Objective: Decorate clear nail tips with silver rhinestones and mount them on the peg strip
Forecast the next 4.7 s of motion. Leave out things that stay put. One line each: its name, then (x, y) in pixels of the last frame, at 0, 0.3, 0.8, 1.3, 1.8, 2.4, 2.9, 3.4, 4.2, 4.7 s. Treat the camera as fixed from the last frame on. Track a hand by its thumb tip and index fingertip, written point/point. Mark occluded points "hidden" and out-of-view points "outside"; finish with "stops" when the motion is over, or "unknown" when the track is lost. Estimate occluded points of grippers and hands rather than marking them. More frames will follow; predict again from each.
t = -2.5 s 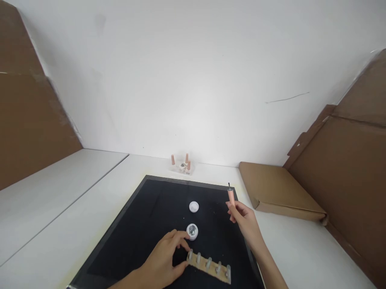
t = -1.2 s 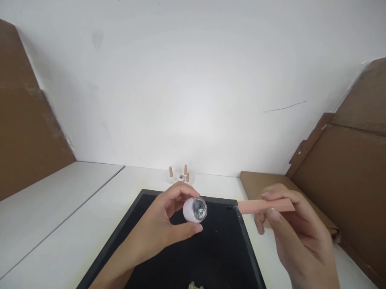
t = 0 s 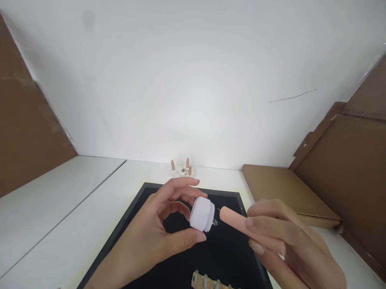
pink-handled nail brush: (249, 227) (249, 229) (254, 208) (275, 201) (273, 206) (309, 220) (311, 219) (309, 219) (309, 225) (306, 222)
small white jar: (203, 214) (206, 215) (206, 210) (199, 204) (201, 212) (207, 229) (188, 266) (183, 261) stops
clear nail tip on a peg: (198, 288) (198, 288) (198, 288) (198, 288) (198, 288) (198, 288) (198, 288) (198, 288) outside (208, 249)
left hand: (202, 231)/(197, 186) (205, 233)/(199, 186) (205, 226)/(203, 187) (200, 218)/(202, 181) (201, 224)/(204, 199) (209, 245)/(205, 222) (183, 279)/(190, 258) outside outside (227, 262)/(228, 264)
right hand: (250, 238)/(236, 224) (248, 240)/(237, 232) (257, 203)/(250, 204) (280, 186)/(278, 210) (279, 192)/(268, 198) (320, 212)/(301, 209) (326, 216)/(307, 211) (322, 213)/(306, 211) (320, 216)/(303, 211) (316, 216)/(303, 211)

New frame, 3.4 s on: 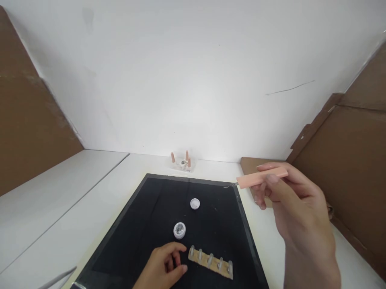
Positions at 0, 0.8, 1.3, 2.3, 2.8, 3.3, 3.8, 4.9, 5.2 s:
pink-handled nail brush: (259, 177) (257, 180) (255, 178) (254, 176) (248, 178) (244, 175) (234, 181) (229, 189) (227, 191)
clear nail tip on a peg: (192, 250) (192, 255) (194, 213) (195, 189) (202, 186) (205, 184) (205, 185) (202, 186) (201, 186)
left hand: (183, 264)/(187, 251) (196, 253)/(199, 259) (204, 213)/(206, 218) (202, 190)/(205, 198) (205, 187)/(208, 192) (206, 187)/(206, 189) (207, 188)/(207, 192) (206, 190)/(208, 196) (205, 188)/(208, 196)
right hand: (266, 172)/(258, 173) (264, 173)/(255, 172) (261, 173)/(255, 172) (260, 170)/(255, 169) (261, 172)/(249, 169) (250, 165)/(248, 175) (238, 175)/(233, 181) (241, 196)/(233, 204) (238, 197)/(230, 208)

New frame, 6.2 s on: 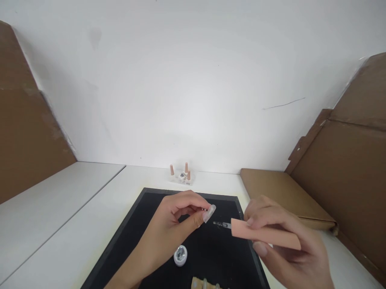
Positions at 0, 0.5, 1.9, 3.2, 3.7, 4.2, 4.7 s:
pink-handled nail brush: (259, 233) (254, 216) (259, 215) (251, 228) (247, 229) (267, 228) (259, 229)
clear nail tip on a peg: (209, 214) (210, 213) (211, 212) (210, 207) (209, 207) (204, 206) (207, 210)
left hand: (208, 212)/(213, 214) (206, 207)/(213, 210) (202, 206)/(211, 210) (213, 221)/(204, 220) (213, 221)/(201, 219) (208, 212)/(203, 207) (203, 207)/(210, 209)
right hand: (248, 234)/(250, 232) (249, 211)/(244, 216) (266, 205)/(253, 218) (243, 234)/(237, 221) (248, 232)/(234, 228) (258, 230)/(253, 226) (247, 225)/(247, 212)

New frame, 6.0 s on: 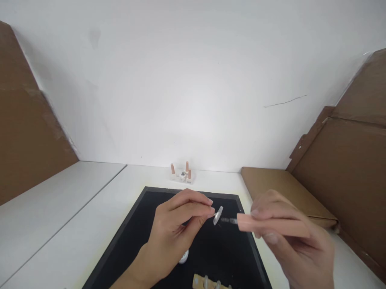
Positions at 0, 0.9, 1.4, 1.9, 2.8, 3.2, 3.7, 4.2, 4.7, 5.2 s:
pink-handled nail brush: (267, 225) (266, 217) (266, 217) (263, 220) (270, 227) (269, 220) (264, 221) (264, 229) (262, 230) (259, 227)
clear nail tip on a peg: (218, 215) (220, 220) (223, 222) (224, 222) (224, 218) (222, 217) (223, 217) (223, 217) (224, 216) (224, 211)
left hand: (204, 209)/(217, 218) (203, 213)/(219, 223) (206, 217)/(223, 227) (209, 215)/(227, 226) (222, 218)/(222, 215) (223, 218)/(221, 216) (224, 217)/(223, 217) (225, 218)/(220, 220) (228, 219)/(222, 219) (229, 213)/(222, 214)
right hand: (256, 227)/(251, 227) (256, 218)/(255, 220) (254, 220)/(254, 219) (247, 221)/(244, 219) (261, 230)/(253, 227) (258, 214)/(257, 223) (253, 212)/(253, 224) (250, 218)/(251, 231) (251, 224)/(248, 230) (248, 222)/(245, 222)

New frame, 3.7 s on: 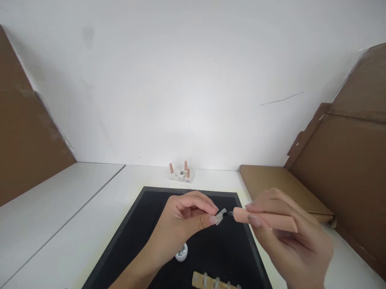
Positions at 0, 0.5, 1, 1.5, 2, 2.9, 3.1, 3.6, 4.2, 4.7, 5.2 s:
pink-handled nail brush: (261, 219) (261, 228) (258, 229) (256, 226) (264, 230) (260, 236) (258, 231) (263, 227) (264, 226) (270, 234) (276, 241)
left hand: (220, 217)/(219, 216) (222, 217)/(216, 219) (224, 219)/(218, 219) (225, 212)/(219, 214) (224, 210)/(218, 211) (222, 208)/(217, 210) (223, 211)/(218, 211) (220, 217)/(216, 220) (219, 219)/(214, 221) (218, 217)/(215, 221) (219, 214)/(213, 216)
right hand: (249, 210)/(250, 223) (246, 217)/(247, 230) (247, 223)/(245, 230) (245, 221)/(241, 221) (251, 220)/(247, 224) (247, 237)/(236, 221) (243, 222)/(238, 222) (250, 221)/(252, 232) (250, 220)/(254, 232) (262, 234)/(254, 236) (271, 243)/(254, 243)

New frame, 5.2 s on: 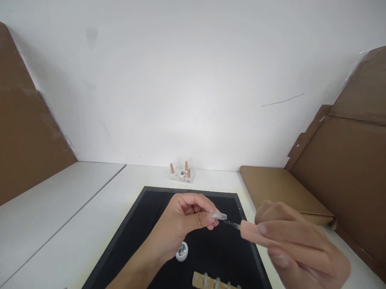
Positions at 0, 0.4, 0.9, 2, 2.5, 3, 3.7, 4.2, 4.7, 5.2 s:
pink-handled nail brush: (279, 244) (270, 239) (263, 227) (260, 231) (260, 231) (271, 233) (267, 228) (266, 237) (275, 240) (269, 230)
clear nail tip on a peg: (219, 216) (221, 215) (219, 214) (220, 213) (219, 211) (216, 210) (218, 218) (224, 223) (222, 221) (221, 229)
left hand: (222, 216)/(216, 218) (224, 214)/(217, 216) (221, 213)/(215, 215) (223, 215)/(217, 217) (222, 212)/(216, 214) (217, 209)/(213, 213) (215, 213)/(218, 215) (208, 213)/(228, 223) (202, 214)/(227, 223) (202, 220)/(232, 234)
right hand: (274, 246)/(257, 245) (253, 221)/(252, 237) (261, 234)/(248, 229) (248, 229)/(237, 224) (250, 226)/(238, 225) (256, 227)/(247, 232) (255, 226)/(247, 228) (255, 229)/(239, 230) (258, 233)/(247, 240) (258, 224)/(248, 229)

